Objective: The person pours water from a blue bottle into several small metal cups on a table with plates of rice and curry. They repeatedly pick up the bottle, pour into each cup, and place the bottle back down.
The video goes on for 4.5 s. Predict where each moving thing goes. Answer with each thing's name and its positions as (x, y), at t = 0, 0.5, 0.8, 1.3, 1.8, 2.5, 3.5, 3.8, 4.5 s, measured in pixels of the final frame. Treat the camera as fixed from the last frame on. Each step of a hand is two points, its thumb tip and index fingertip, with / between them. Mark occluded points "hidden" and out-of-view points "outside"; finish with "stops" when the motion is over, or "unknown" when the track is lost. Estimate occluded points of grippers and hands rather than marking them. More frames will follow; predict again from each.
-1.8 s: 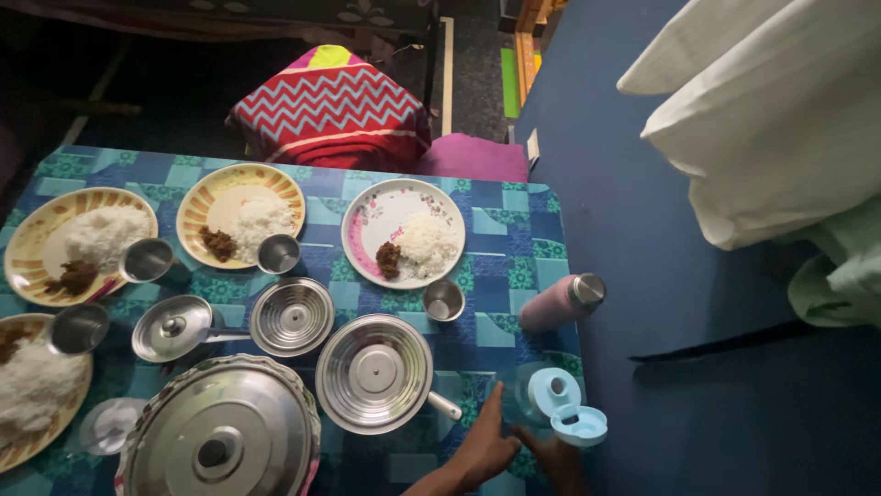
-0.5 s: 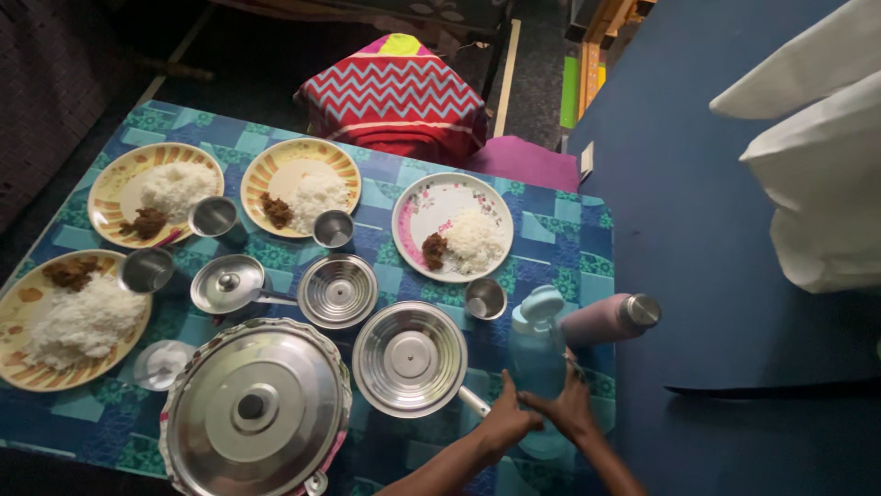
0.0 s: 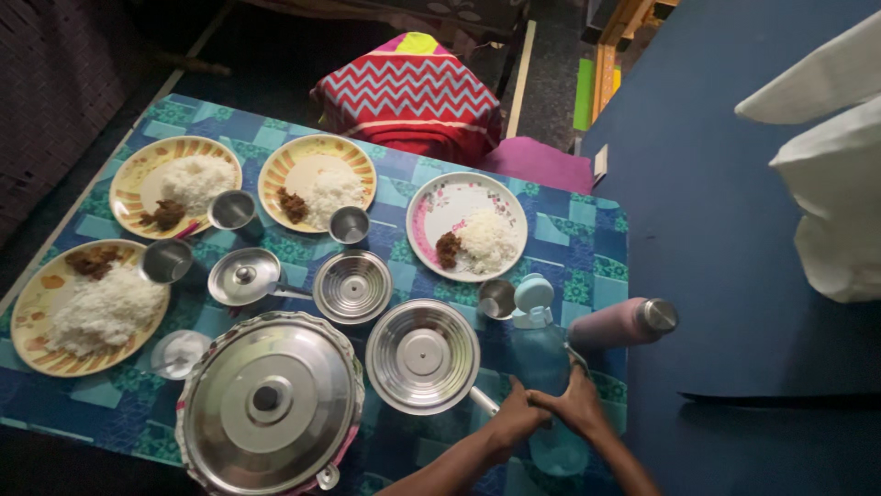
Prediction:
left hand: (546, 420)/(506, 377) (550, 419)/(513, 387) (550, 419)/(512, 388) (554, 416)/(547, 396) (556, 414)/(541, 395) (556, 416)/(547, 397) (558, 415)/(554, 401) (559, 416)/(560, 404) (560, 415)/(562, 405)

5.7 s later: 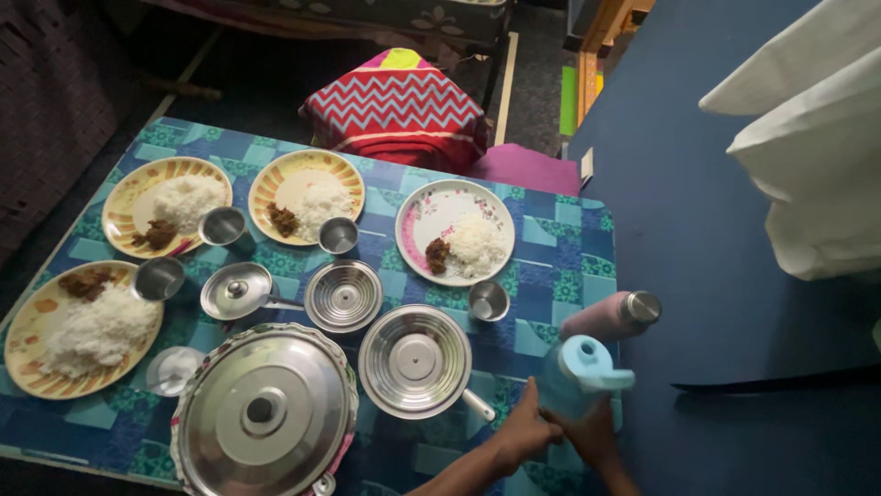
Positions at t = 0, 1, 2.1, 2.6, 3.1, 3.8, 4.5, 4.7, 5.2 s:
blue plastic water bottle: (571, 386) (566, 406) (571, 393) stops
lidded steel saucepan with white handle: (414, 361) (414, 361) (425, 359) (428, 363) (452, 388) stops
left hand: (559, 431)/(527, 376) (524, 440)/(520, 398) (392, 423)/(391, 393) (379, 409)/(382, 380) (378, 406)/(381, 376) (398, 385)/(399, 367) (403, 348)/(408, 322) (414, 332)/(419, 308) (403, 333)/(414, 307)
right hand: (541, 410)/(577, 371) (526, 430)/(544, 411) (452, 389)/(456, 378) (461, 386)/(468, 374) (483, 409)/(488, 396) (479, 434)/(487, 429) (473, 309)/(503, 268) (468, 311)/(491, 264) (482, 309)/(493, 273)

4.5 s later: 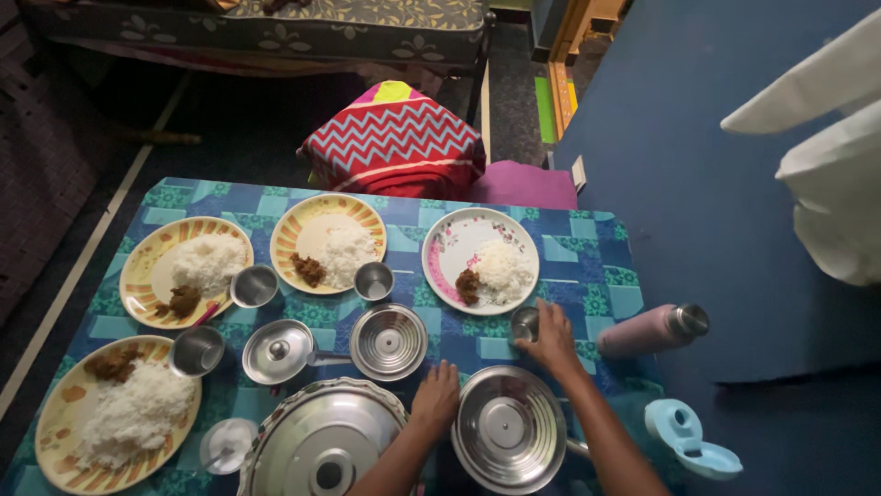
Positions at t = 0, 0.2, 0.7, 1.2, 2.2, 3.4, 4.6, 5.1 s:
small steel cup: (527, 327) (528, 323) (536, 323) (551, 324) stops
pink flask with steel cap: (651, 331) (651, 331) (651, 331) (651, 331) (651, 331) (635, 312) (634, 283) (634, 283)
left hand: (451, 392)/(450, 364) (458, 373)/(459, 347) (445, 374)/(451, 346) (445, 375)/(450, 345) (437, 372)/(447, 345) stops
right hand: (517, 343)/(540, 298) (511, 346)/(527, 295) (524, 341)/(529, 303) (534, 340)/(547, 302) (542, 310)/(561, 265) (654, 298)/(659, 277) (640, 314)/(639, 273) (679, 482)/(663, 392)

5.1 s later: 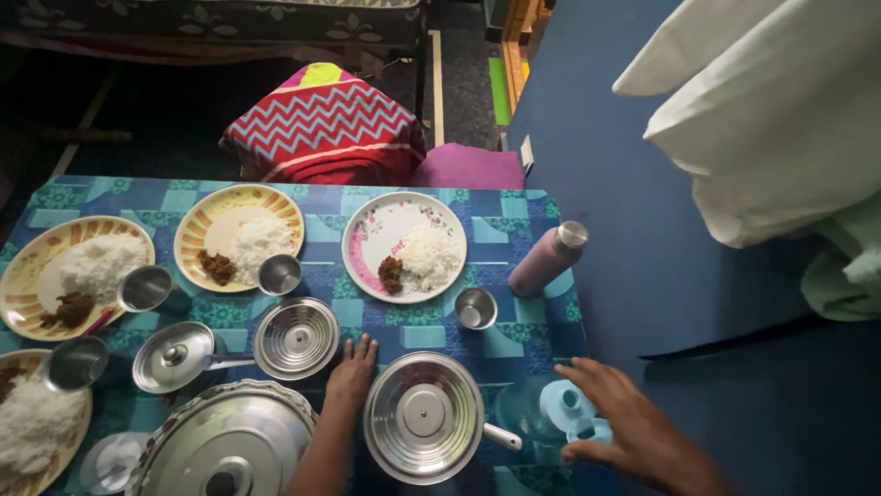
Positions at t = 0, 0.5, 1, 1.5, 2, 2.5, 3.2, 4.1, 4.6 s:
blue plastic water bottle: (541, 409) (540, 407) (539, 408) (540, 410) (538, 409) (539, 407) (560, 345) (569, 341) (569, 341)
left hand: (363, 370)/(373, 340) (366, 367)/(374, 338) (362, 366)/(374, 337) (365, 365)/(375, 336) (364, 374)/(374, 347) (366, 379)/(373, 349) (362, 382)/(372, 352) (368, 383)/(370, 371) (381, 398)/(383, 386)
right hand: (562, 459)/(556, 370) (551, 419)/(550, 374) (527, 375)/(539, 379) (539, 375)/(540, 375) (533, 370)/(551, 369) (545, 431)/(550, 369) (568, 350)/(580, 302) (481, 399)/(486, 369) (476, 412)/(472, 397)

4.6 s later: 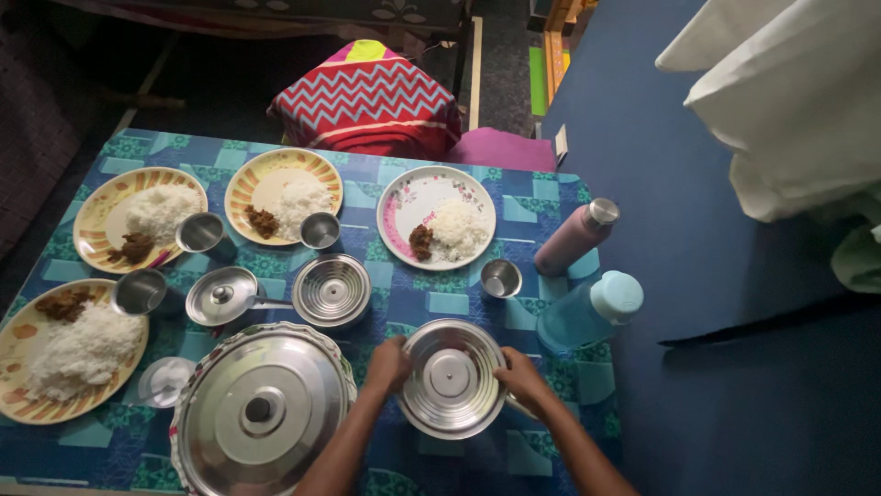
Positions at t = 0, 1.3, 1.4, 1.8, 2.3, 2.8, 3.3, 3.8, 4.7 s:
lidded steel saucepan with white handle: (450, 378) (502, 388) stops
large lidded steel pot: (263, 411) (263, 411) (263, 411) (272, 413) (282, 409) (324, 410) (343, 410) (341, 408) (353, 404)
left hand: (405, 351)/(406, 341) (408, 366)/(407, 352) (375, 365)/(375, 354) (252, 365)/(234, 348) (242, 362)/(230, 350) (268, 370)/(261, 362) (279, 361)/(279, 354) (281, 342)/(280, 336) (296, 337)/(295, 331)
right hand: (494, 371)/(491, 358) (508, 356)/(512, 328) (485, 359)/(485, 331) (380, 423)/(382, 393) (361, 426)/(366, 418) (401, 421)/(404, 406) (418, 425)/(418, 414) (433, 438)/(435, 432) (378, 303)/(385, 291)

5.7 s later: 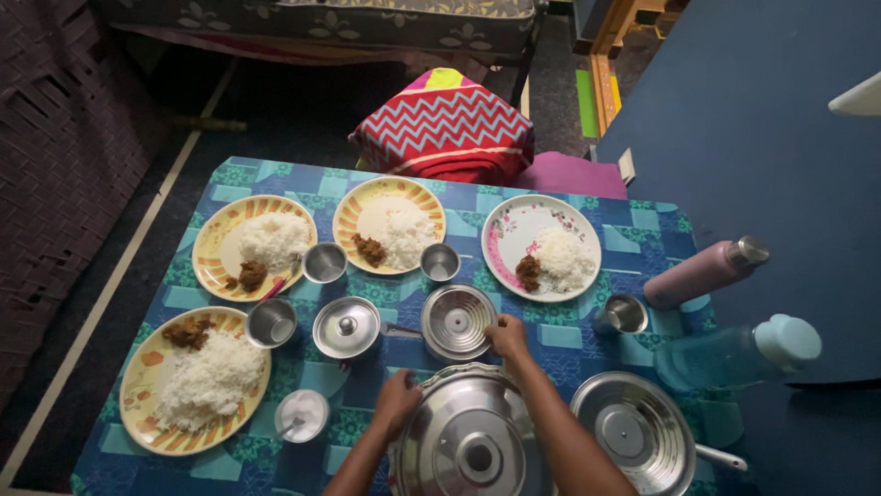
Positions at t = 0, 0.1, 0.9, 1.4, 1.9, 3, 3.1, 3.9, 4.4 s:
small saucepan with ridged steel lid: (458, 322) (459, 322) (516, 330) stops
small steel cup: (439, 263) (439, 263) (439, 263) (439, 263) (435, 265) (418, 292) stops
left hand: (420, 384)/(414, 367) (422, 376)/(414, 351) (470, 360)/(480, 342) (419, 353)/(422, 350) (381, 381)/(386, 356) (382, 381)/(385, 358) (383, 382)/(386, 357) (387, 373)/(387, 353) (382, 395)/(386, 354)
right hand: (485, 328)/(485, 323) (485, 328)/(485, 322) (540, 335)/(540, 336) (548, 321)/(567, 297) (420, 290)/(428, 237) (410, 311)/(400, 267) (410, 314)/(401, 267) (575, 316)/(605, 272) (602, 328)/(615, 285)

